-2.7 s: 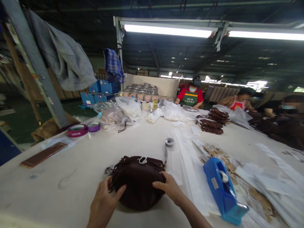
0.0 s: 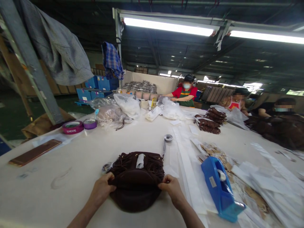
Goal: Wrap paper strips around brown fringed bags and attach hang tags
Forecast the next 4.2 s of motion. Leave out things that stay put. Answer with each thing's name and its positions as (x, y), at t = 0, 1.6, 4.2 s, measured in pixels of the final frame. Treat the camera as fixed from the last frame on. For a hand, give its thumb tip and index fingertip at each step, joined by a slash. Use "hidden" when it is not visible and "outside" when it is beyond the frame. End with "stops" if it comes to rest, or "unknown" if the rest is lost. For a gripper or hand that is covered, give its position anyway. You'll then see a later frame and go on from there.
left hand: (112, 187)/(112, 183) (135, 185)/(139, 185) (104, 196)/(108, 193)
right hand: (161, 184)/(164, 184) (164, 190)/(158, 188) (143, 202)/(141, 192)

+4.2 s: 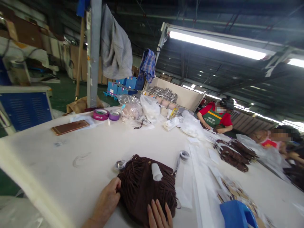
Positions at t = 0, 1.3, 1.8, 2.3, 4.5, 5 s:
brown fringed bag: (146, 189) (151, 187) (166, 172) (150, 187) (146, 198) (146, 198)
left hand: (112, 196)/(117, 194) (144, 209)/(156, 202) unknown
right hand: (150, 224)/(148, 209) (174, 212)/(176, 212) outside/(234, 221) (166, 209)/(159, 210) unknown

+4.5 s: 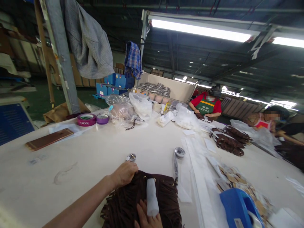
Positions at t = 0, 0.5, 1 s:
left hand: (132, 173)/(137, 177) (135, 179)/(135, 179) (129, 171)/(132, 172)

